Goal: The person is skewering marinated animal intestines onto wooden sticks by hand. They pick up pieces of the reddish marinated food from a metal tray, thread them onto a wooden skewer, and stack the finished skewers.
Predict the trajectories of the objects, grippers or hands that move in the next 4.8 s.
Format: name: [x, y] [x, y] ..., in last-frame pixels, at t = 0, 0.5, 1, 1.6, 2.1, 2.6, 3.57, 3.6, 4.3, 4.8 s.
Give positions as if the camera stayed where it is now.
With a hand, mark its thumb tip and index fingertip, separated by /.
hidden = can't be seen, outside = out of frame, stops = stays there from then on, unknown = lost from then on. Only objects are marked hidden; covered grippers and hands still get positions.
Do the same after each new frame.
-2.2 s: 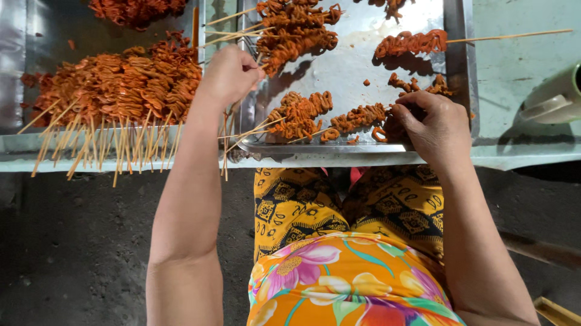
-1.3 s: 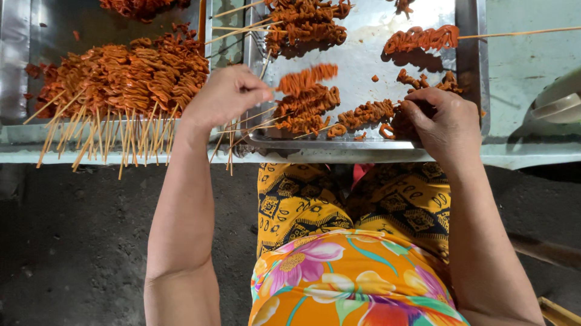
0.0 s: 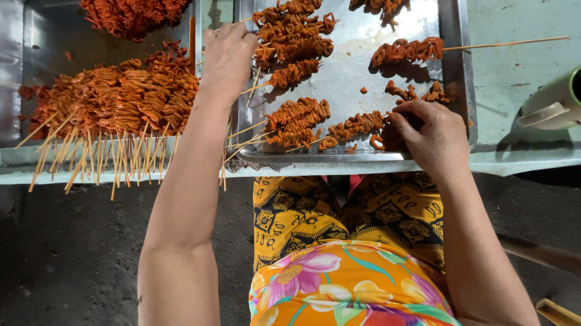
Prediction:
long intestine skewer: [298, 50] [309, 42] [302, 36] [307, 76] stops
loosely threaded wooden skewer: [295, 30] [295, 30] [295, 30] [295, 30] [295, 13] [327, 48] [313, 138] [311, 139] [186, 175] [209, 141]
left hand: [245, 53]/[252, 49] [257, 61]/[253, 56] [256, 56]/[252, 52] [258, 63]/[257, 60] [239, 42]/[240, 36] [270, 69]/[270, 63] [274, 162]/[284, 140] [271, 164]/[281, 142] [159, 228]/[151, 231] [212, 165]/[205, 153]
right hand: [393, 117]/[400, 109] [393, 116]/[400, 110] [394, 117]/[401, 109] [394, 116]/[400, 110] [393, 117]/[399, 110] [390, 115]/[398, 104] [337, 133]/[353, 125] [337, 134]/[353, 126] [381, 112]/[387, 95] [376, 118]/[385, 95]

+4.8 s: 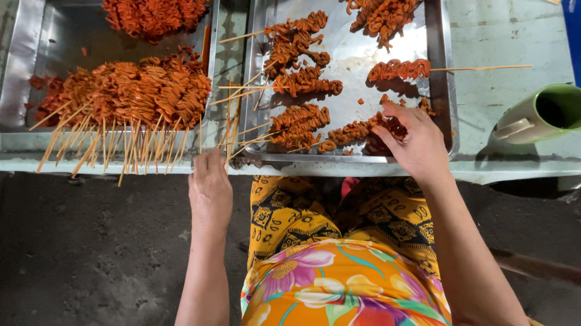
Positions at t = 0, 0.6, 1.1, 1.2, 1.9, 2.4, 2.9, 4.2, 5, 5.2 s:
loosely threaded wooden skewer: [227, 134] hidden hidden hidden hidden [246, 148] stops
orange intestine skewer: [290, 49] [290, 49] [294, 56] [298, 57] [288, 71] [311, 70] stops
left hand: [223, 160]/[218, 149] [261, 103]/[261, 80] [266, 88]/[268, 86] [269, 81]/[270, 80] [237, 66]/[245, 36] [344, 198]/[354, 193] [333, 178]/[328, 172] unknown
right hand: [378, 128]/[386, 108] [387, 128]/[393, 119] [387, 127]/[393, 121] [388, 127]/[393, 119] [384, 126]/[387, 120] [397, 126]/[399, 120] [401, 118]/[401, 113] [391, 114]/[391, 109] [401, 119]/[406, 113] [416, 112]/[421, 105]

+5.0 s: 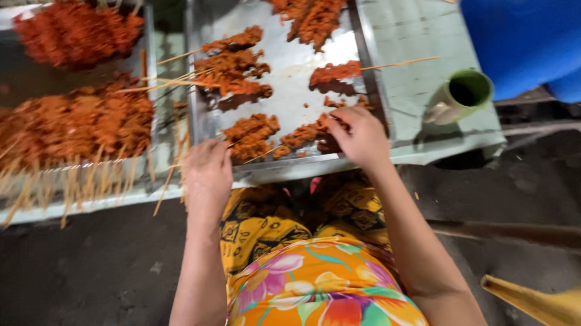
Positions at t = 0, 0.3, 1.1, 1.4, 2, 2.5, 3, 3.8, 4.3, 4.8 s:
partly filled intestine skewer: [301, 137] [301, 137] [301, 137] [301, 137] [301, 137] [306, 142] [295, 120] [313, 127] [299, 112] [292, 107]
coiled intestine skewer: [254, 129] [254, 129] [255, 129] [273, 123] [260, 127] stops
left hand: [228, 152]/[226, 145] [226, 153]/[225, 148] [226, 141]/[226, 139] [243, 144]/[243, 138] [253, 148]/[257, 142] [280, 149]/[280, 148] [271, 141]/[267, 138] [288, 151]/[285, 147] [278, 144]/[276, 138] [273, 143]/[274, 136]
right hand: [328, 123]/[333, 116] [342, 115]/[345, 108] [348, 115]/[348, 109] [357, 110]/[354, 105] [360, 107]/[360, 103] [358, 112]/[356, 108] [357, 113]/[355, 108] [344, 113]/[337, 104] [356, 104]/[356, 94] [344, 119]/[344, 111]

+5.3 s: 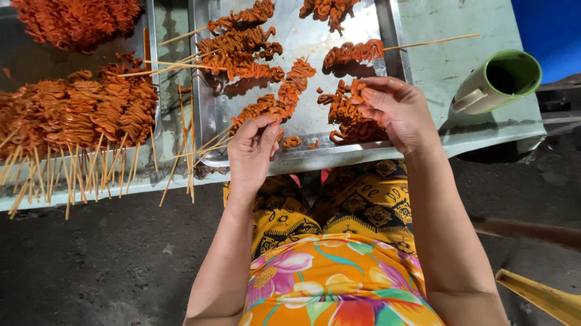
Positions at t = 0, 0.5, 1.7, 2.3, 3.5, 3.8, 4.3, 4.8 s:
partly filled intestine skewer: [293, 86] [295, 86] [327, 105] [327, 107] [327, 105] [328, 103] stops
left hand: [275, 127]/[276, 120] [276, 126]/[277, 119] [296, 132]/[294, 126] stops
right hand: [367, 92]/[364, 83] [368, 90]/[369, 77] [363, 87]/[359, 76] [358, 90]/[353, 78] [358, 89]/[356, 82] [357, 92]/[355, 84] [360, 100]/[361, 75] [368, 85]/[363, 83]

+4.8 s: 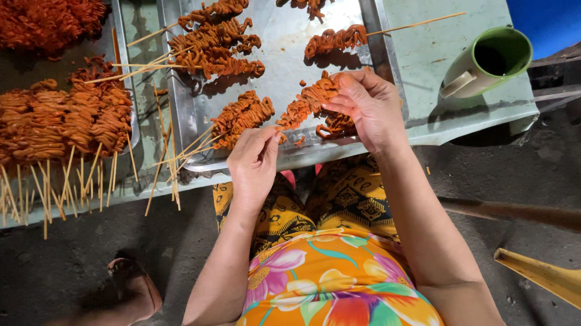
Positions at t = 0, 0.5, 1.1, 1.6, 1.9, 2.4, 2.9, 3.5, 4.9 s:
partly filled intestine skewer: [309, 101] [306, 105] [305, 106] [298, 97] [290, 95] [118, 136] [1, 141] outside outside
coiled intestine skewer: [244, 111] [244, 111] [244, 111] [244, 111] [244, 111] [244, 111] [244, 111] [246, 119] [311, 101]
left hand: [277, 134]/[274, 129] [277, 135]/[274, 129] [277, 133]/[274, 126] [272, 129]/[269, 124] [264, 132]/[261, 127] [122, 178]/[114, 172] [26, 187]/[17, 178] [203, 145]/[204, 138] [284, 134]/[282, 127]
right hand: [347, 81]/[342, 79] [343, 82]/[338, 81] [336, 88]/[331, 85] [344, 80]/[335, 70] [330, 92]/[324, 85] [334, 99]/[327, 93] [330, 103]/[326, 97] [329, 104]/[324, 97] [339, 84]/[327, 80]

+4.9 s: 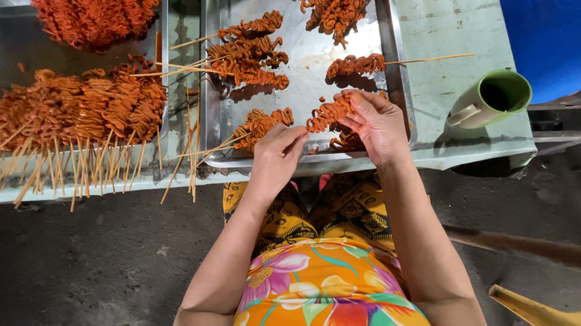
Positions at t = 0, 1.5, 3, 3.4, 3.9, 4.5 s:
right hand: [360, 97]/[350, 93] [356, 105]/[355, 99] [358, 100]/[356, 93] [358, 99]/[355, 94] [358, 98]/[346, 87] [329, 117]/[330, 103]

